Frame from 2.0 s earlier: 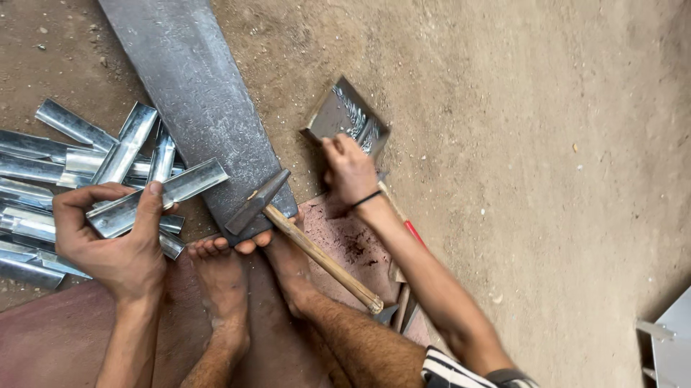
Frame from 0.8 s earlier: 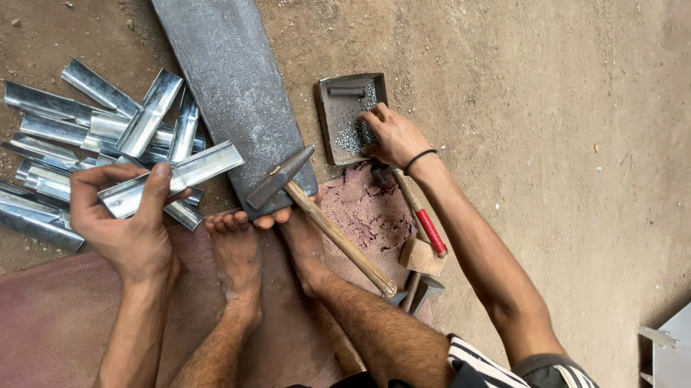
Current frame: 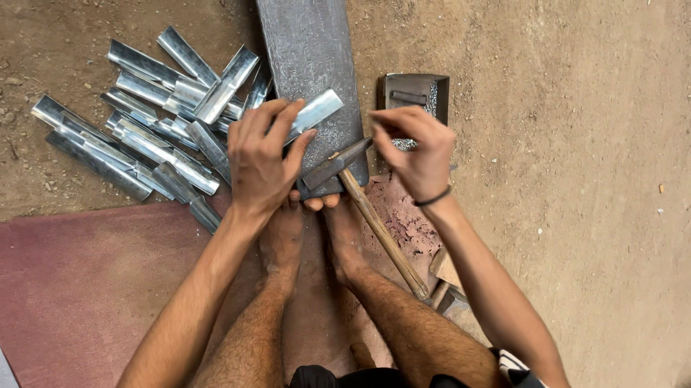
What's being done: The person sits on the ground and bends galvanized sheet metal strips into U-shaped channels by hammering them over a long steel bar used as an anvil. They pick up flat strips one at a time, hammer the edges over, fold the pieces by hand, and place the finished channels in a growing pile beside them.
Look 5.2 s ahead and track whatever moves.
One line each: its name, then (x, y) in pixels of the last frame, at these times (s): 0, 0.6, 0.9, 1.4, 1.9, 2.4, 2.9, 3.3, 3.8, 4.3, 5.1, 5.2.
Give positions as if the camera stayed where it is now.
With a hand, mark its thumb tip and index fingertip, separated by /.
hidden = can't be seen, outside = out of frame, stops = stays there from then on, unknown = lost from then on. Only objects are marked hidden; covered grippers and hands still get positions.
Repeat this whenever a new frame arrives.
large wooden-handled hammer: (365, 205) (365, 205) (365, 205) (365, 205) (393, 199) (429, 172) (374, 148) (375, 147) (434, 158) (374, 130) (354, 211) (354, 211)
galvanized metal channel: (289, 125) (287, 135) (286, 138) (291, 136) (289, 136) (290, 137) (291, 139) (292, 139) (292, 139) (280, 119) (52, 225) (52, 225)
left hand: (315, 134)/(300, 100) (309, 146)/(293, 116) (310, 148)/(295, 117) (309, 145)/(292, 116) (310, 146)/(294, 119) (312, 144)/(297, 118) (310, 148)/(295, 121) (311, 151)/(294, 124) (310, 150)/(293, 125) (305, 132)/(287, 100) (164, 139)/(127, 116) (211, 100)/(174, 72)
right hand: (379, 124)/(376, 113) (411, 143)/(422, 131) (416, 129)/(418, 127) (343, 136)/(346, 117) (403, 240)/(405, 235) (331, 184)/(336, 182) (332, 187)/(338, 182) (335, 190)/(334, 186) (339, 191)/(339, 188) (334, 175)/(335, 167) (422, 153)/(417, 157) (414, 150)/(423, 145)

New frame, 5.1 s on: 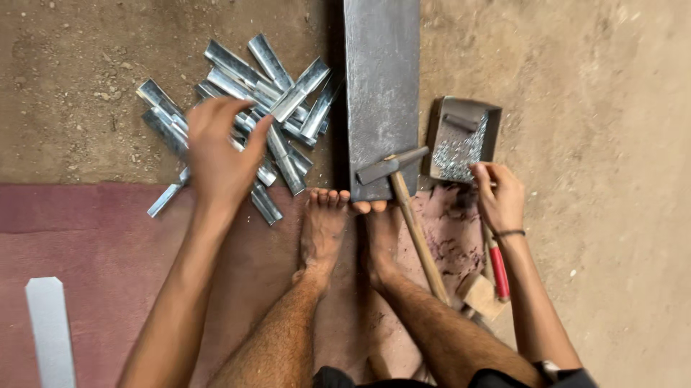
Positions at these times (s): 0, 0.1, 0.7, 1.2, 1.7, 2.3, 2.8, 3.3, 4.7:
large wooden-handled hammer: (409, 210) (409, 210) (409, 210) (409, 210) (409, 210) (409, 210) (432, 195) (438, 175) (435, 162)
galvanized metal channel: hidden hidden (308, 93) (319, 85) (362, 103) (368, 103) (361, 133) stops
left hand: (269, 132)/(245, 111) (307, 106)/(283, 81) (303, 131)/(305, 104) (298, 113)/(300, 114) (342, 113)/(325, 148) (383, 130)/(364, 87) (368, 147)/(364, 119) stops
right hand: (470, 173)/(464, 176) (461, 170)/(469, 167) (470, 145)/(470, 134) (395, 126)/(400, 120) (395, 128)/(401, 121) (413, 249)/(433, 230) (449, 245)/(441, 252) (456, 237)/(449, 238) (440, 210)/(428, 225)

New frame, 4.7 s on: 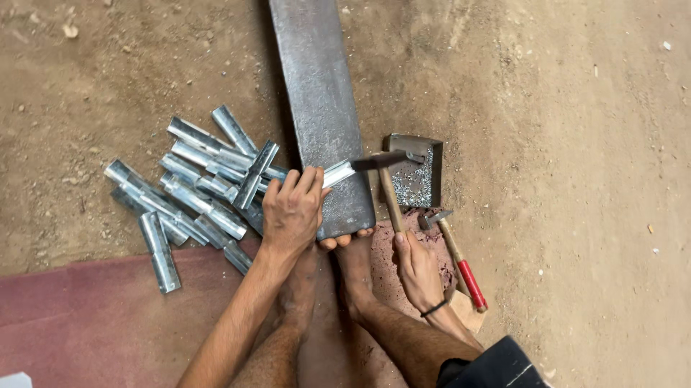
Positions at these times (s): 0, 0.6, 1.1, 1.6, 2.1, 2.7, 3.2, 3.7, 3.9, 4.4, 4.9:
large wooden-handled hammer: (390, 194) (389, 234) (389, 234) (389, 234) (404, 225) (379, 191) (570, 240) (390, 209) (371, 233) (378, 235) (378, 235)
galvanized metal channel: (315, 181) (311, 172) (309, 172) (310, 179) (313, 178) (314, 178) (312, 180) (264, 181) (130, 255) (120, 279) (120, 279)
galvanized metal channel: (223, 245) (223, 245) (223, 245) (223, 245) (223, 245) (223, 245) (223, 245) (223, 245) (223, 245) (217, 248) (300, 172)
left hand: (327, 189)/(317, 168) (317, 167)/(286, 163) (326, 183)/(314, 156) (322, 187)/(310, 165) (326, 188)/(318, 165) (326, 187)/(317, 166) (324, 187)/(315, 165) (269, 198)/(254, 183) (149, 246)/(118, 250) (211, 247)/(232, 234) (306, 183)/(300, 158)
right hand: (401, 236)/(395, 252) (399, 183)/(406, 175) (420, 170)/(421, 166) (354, 188)/(365, 165) (424, 270)/(418, 272) (412, 244)/(410, 252) (476, 262)/(455, 253) (351, 242)/(347, 252) (336, 241)/(335, 250) (375, 220)/(380, 218) (407, 200)/(413, 194)

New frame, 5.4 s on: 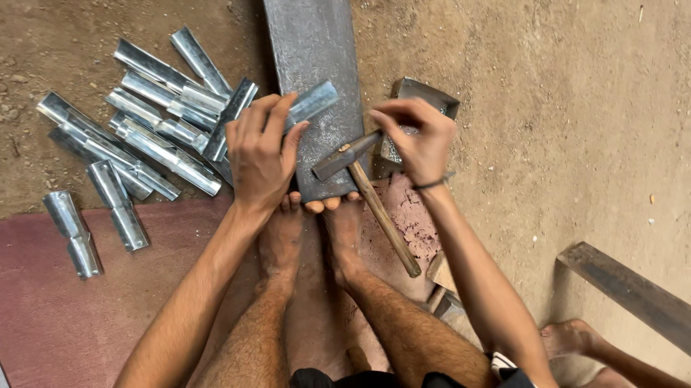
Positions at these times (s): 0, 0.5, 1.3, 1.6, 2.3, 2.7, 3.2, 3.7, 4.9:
large wooden-handled hammer: (370, 197) (370, 197) (416, 146) (404, 130) (595, 154) (399, 147) (378, 197) (378, 197) (399, 179)
galvanized metal channel: (292, 114) (291, 116) (290, 119) (290, 118) (293, 121) (287, 118) (299, 127) (301, 128) (291, 126)
left hand: (308, 126)/(291, 94) (305, 129)/(291, 98) (305, 127)/(294, 100) (305, 130)/(294, 103) (304, 129)/(293, 102) (301, 127)/(292, 94) (300, 112)/(272, 109) (319, 142)/(308, 107) (305, 137)/(296, 106)
right hand: (378, 115)/(382, 108) (381, 221)/(400, 206) (415, 215)/(410, 212) (419, 217)/(410, 216) (461, 222)/(441, 212) (379, 199)/(366, 213) (394, 142)/(405, 130) (420, 124)/(423, 118) (415, 230)/(412, 230)

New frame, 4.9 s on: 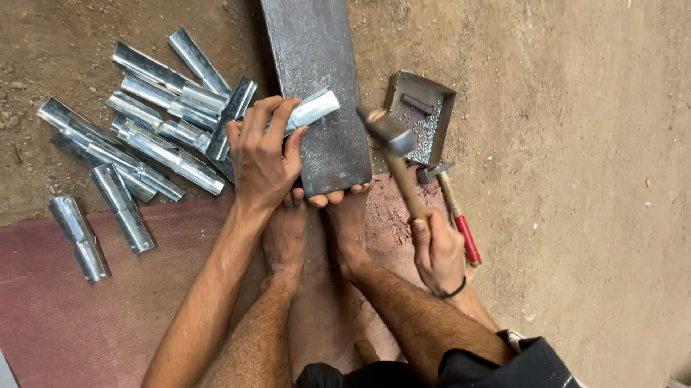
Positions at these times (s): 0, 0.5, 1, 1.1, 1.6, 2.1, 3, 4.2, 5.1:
large wooden-handled hammer: (399, 170) (427, 147) (479, 139) (611, 232) (365, 166) (379, 193) stops
galvanized metal channel: (292, 119) (293, 120) (288, 117) (286, 118) (168, 139) hidden hidden hidden hidden
left hand: (305, 132)/(295, 100) (306, 132)/(297, 102) (303, 133)/(296, 101) (303, 133)/(295, 102) (198, 159)/(171, 143) (230, 183)/(193, 166) (158, 157)/(147, 136) (173, 168)/(165, 151) (245, 132)/(233, 113)
right hand: (418, 219)/(414, 220) (428, 209)/(416, 210) (387, 182)/(384, 184) (355, 173)/(353, 171) (339, 200)/(334, 207) (425, 140)/(432, 132) (422, 137)/(421, 131) (333, 108)/(334, 101) (331, 119)/(344, 101)

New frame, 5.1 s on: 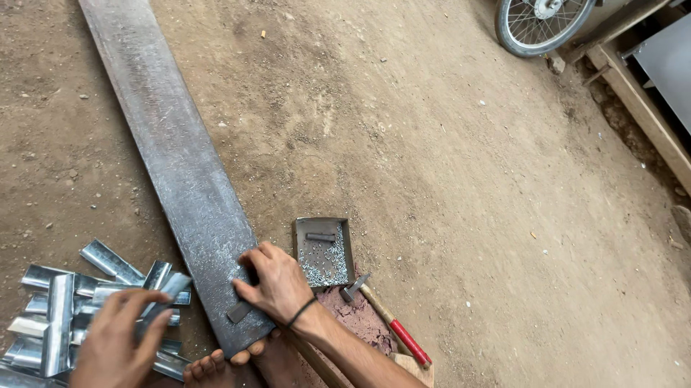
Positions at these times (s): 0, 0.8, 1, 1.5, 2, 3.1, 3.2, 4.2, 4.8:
large wooden-handled hammer: (294, 345) (303, 300) (298, 296) (299, 291) (295, 296) (306, 276) (336, 283) (293, 329) (293, 329)
galvanized metal channel: (157, 304) (172, 285) (203, 296) (203, 296) (205, 294) (209, 294) (208, 294) (181, 288) (208, 287)
left hand: (162, 315)/(149, 300) (190, 297)/(167, 275) (218, 300)/(201, 276) (221, 301)/(206, 278) (222, 301)/(209, 278) (224, 299)/(212, 278) (222, 300)/(211, 278) (177, 259)/(145, 264) (226, 295)/(195, 275)
right hand: (238, 280)/(246, 262) (284, 353)/(283, 354) (288, 345)/(286, 353) (328, 336)/(327, 339) (320, 336)/(325, 336) (328, 326)/(331, 325) (331, 321)/(330, 321) (317, 266)/(327, 250) (326, 261)/(325, 257)

